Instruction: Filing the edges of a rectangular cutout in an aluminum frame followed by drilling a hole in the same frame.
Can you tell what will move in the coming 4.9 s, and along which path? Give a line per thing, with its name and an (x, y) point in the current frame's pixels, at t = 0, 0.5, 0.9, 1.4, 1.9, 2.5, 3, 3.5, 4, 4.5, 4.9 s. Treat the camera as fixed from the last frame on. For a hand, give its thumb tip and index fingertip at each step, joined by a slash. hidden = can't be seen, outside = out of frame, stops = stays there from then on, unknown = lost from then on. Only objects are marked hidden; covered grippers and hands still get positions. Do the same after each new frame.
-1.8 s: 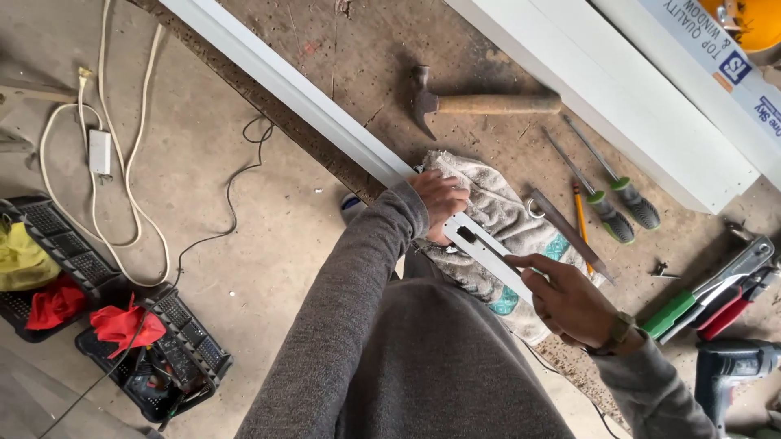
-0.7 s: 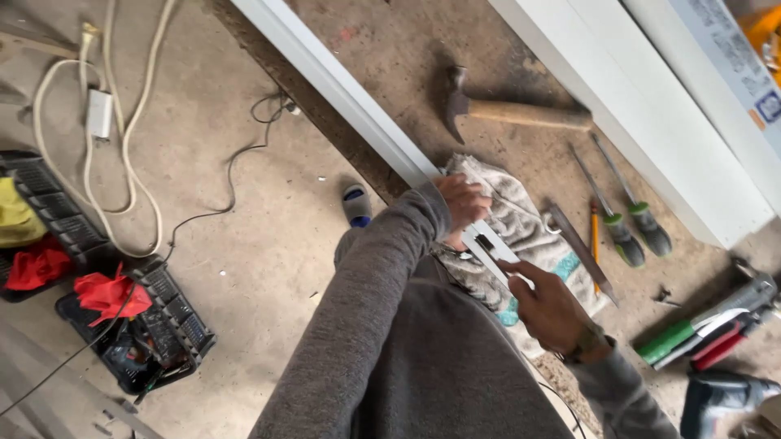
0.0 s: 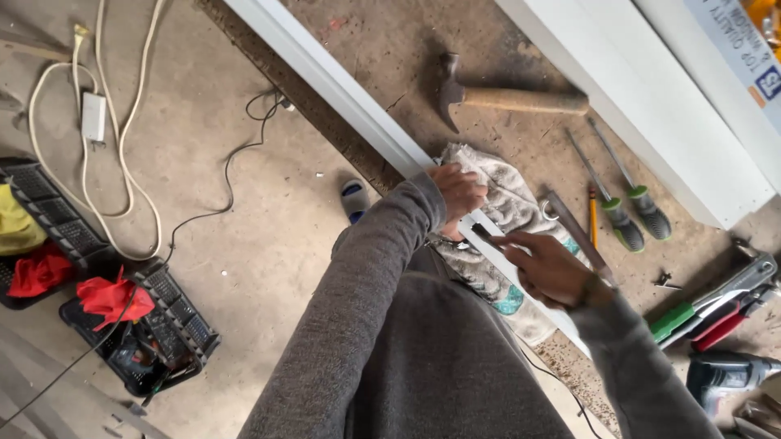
flat metal hand file: (493, 243) (496, 246) (488, 241) (508, 256) (500, 252) (500, 255) (486, 239) (516, 255) (500, 249) (493, 242) (557, 251)
left hand: (459, 234)/(465, 206) (461, 232)/(464, 208) (458, 235)/(466, 208) (454, 236)/(466, 206) (456, 234)/(464, 205) (457, 229)/(465, 209) (460, 228)/(467, 206) (457, 235)/(467, 209) (457, 236)/(468, 207) (459, 234)/(469, 206) (461, 241)/(480, 200)
right hand: (514, 246)/(498, 245) (522, 257)/(505, 254) (502, 247)/(489, 244) (543, 273)/(520, 266) (527, 266)/(507, 262) (517, 272)/(499, 264) (494, 250)/(480, 242) (546, 277)/(525, 268) (527, 277)/(510, 269) (512, 273)/(496, 248) (580, 280)/(563, 247)

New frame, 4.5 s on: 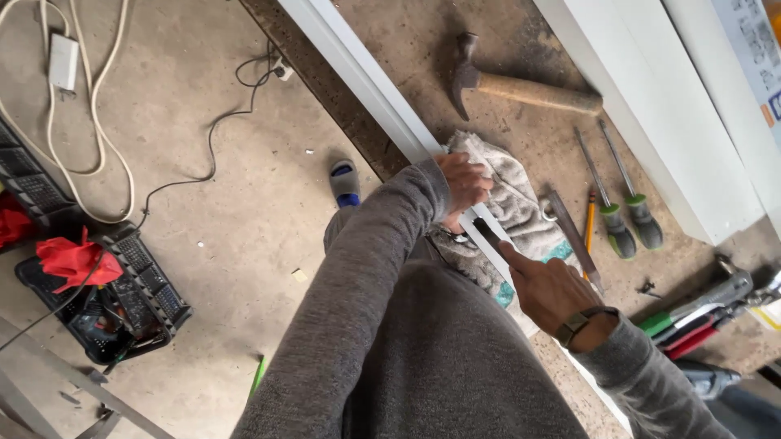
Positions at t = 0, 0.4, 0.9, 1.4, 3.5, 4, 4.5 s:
flat metal hand file: (493, 239) (561, 254) (526, 291) (525, 296) (540, 198) stops
dark teal electric drill: (705, 380) (705, 380) hidden hidden outside (457, 396) (462, 365)
long white aluminum frame with cutout: (412, 134) (408, 131) (392, 123) (391, 122) (396, 127) (381, 127) (383, 129)
left hand: (459, 227)/(472, 200) (459, 234)/(483, 194) (450, 230)/(463, 192) (448, 227)/(467, 191) (450, 223)/(472, 195) (422, 215)/(469, 194) (427, 200)/(469, 195)
right hand: (512, 272)/(497, 246) (584, 286)/(569, 251) (542, 334)/(533, 316) (527, 337)/(515, 325) outside (413, 405)/(463, 370) (415, 375)/(467, 349)

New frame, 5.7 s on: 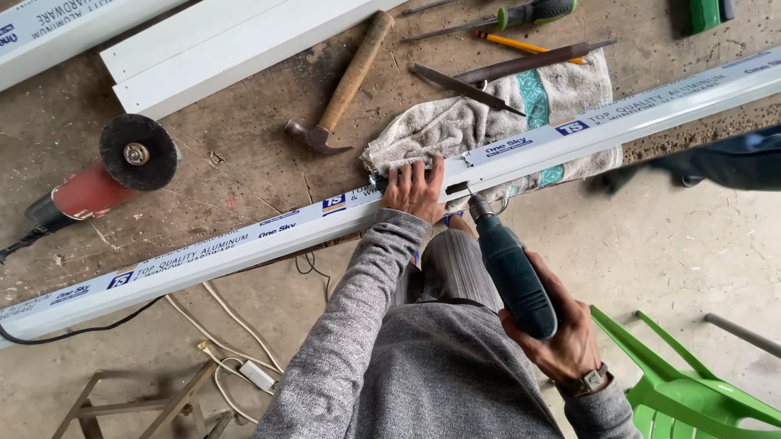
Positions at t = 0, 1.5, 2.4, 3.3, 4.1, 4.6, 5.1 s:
dark teal electric drill: (515, 276) (513, 277) (502, 279) (488, 276) stops
right hand: (506, 318)/(533, 252) (503, 319)/(532, 256) (495, 322)/(521, 259) (477, 324)/(504, 261) (477, 325)/(501, 260) stops

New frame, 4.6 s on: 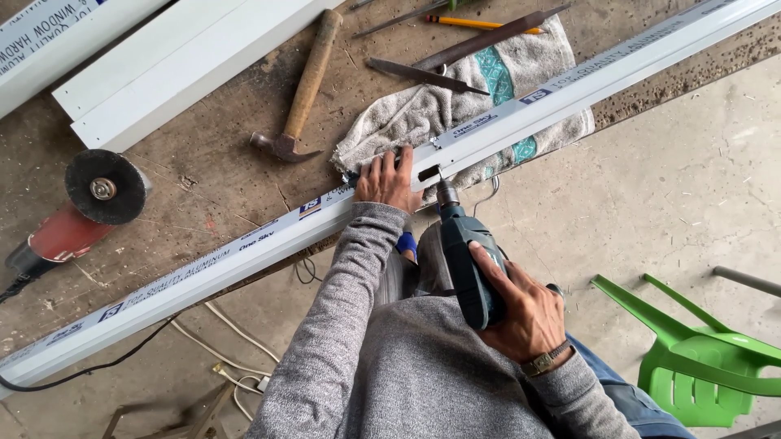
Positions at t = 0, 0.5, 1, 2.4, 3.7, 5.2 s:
dark teal electric drill: (471, 262) (471, 264) (473, 263) (592, 185) (518, 102) (514, 116)
long white aluminum frame with cutout: (325, 213) (325, 214) (325, 214) (326, 214) (328, 201) (335, 192)
left hand: (419, 193)/(407, 145) (418, 192)/(406, 146) (419, 192)/(407, 147) (435, 188)/(411, 144) (376, 141)/(382, 156) (377, 139)/(377, 142)
right hand: (470, 309)/(480, 245) (471, 312)/(476, 247) (471, 310)/(478, 246) (608, 229)/(586, 150) (559, 120)/(494, 77) (555, 135)/(492, 89)

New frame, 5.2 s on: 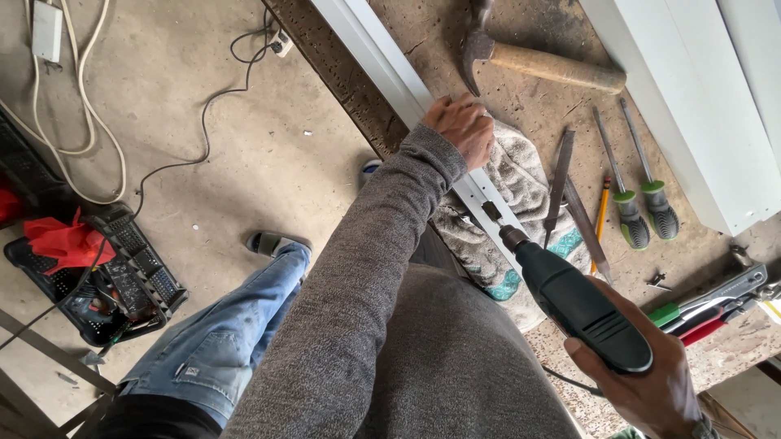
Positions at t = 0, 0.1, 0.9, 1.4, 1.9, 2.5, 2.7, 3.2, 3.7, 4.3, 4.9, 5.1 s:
dark teal electric drill: (577, 302) (576, 302) (581, 300) (582, 300) (544, 309) (506, 310) (522, 319) (583, 291) (590, 269) (572, 294) (530, 308) (516, 309)
long white aluminum frame with cutout: (410, 98) (409, 96) (411, 98) (415, 108) (411, 117) (405, 107) (402, 106) (403, 107) (406, 110) (404, 110) (399, 106) (399, 104)
left hand: (482, 140)/(477, 138) (481, 140)/(476, 139) (480, 139)/(476, 136) (459, 131)/(486, 131) (476, 139)/(485, 128) (474, 137)/(473, 135) (478, 139)/(470, 143) (475, 141)/(472, 142) (478, 144)/(471, 143) (478, 150)/(477, 134) (474, 141)/(467, 141) (476, 138)/(467, 141)
right hand: (572, 345)/(596, 276) (572, 346)/(594, 277) (576, 345)/(600, 274) (572, 339)/(601, 276) (517, 341)/(561, 300) (474, 336)/(533, 303) (494, 345)/(547, 313) (566, 323)/(584, 269) (578, 308)/(595, 242) (553, 327)/(581, 273) (501, 340)/(553, 298) (485, 338)/(539, 300)

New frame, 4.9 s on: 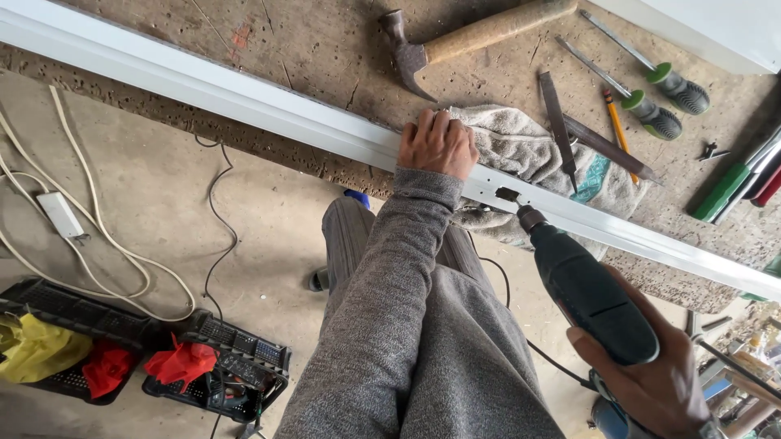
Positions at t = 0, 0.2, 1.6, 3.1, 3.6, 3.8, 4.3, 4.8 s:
dark teal electric drill: (591, 291) (578, 296) (619, 280) (628, 256) (582, 299) (566, 297) (567, 296) (545, 310)
right hand: (578, 337)/(609, 269) (562, 337)/(596, 274) (606, 323)/(623, 257) (623, 301)/(624, 232) (566, 344)/(603, 274) (545, 345)/(590, 277) (546, 343)/(591, 275) (518, 355)/(576, 293)

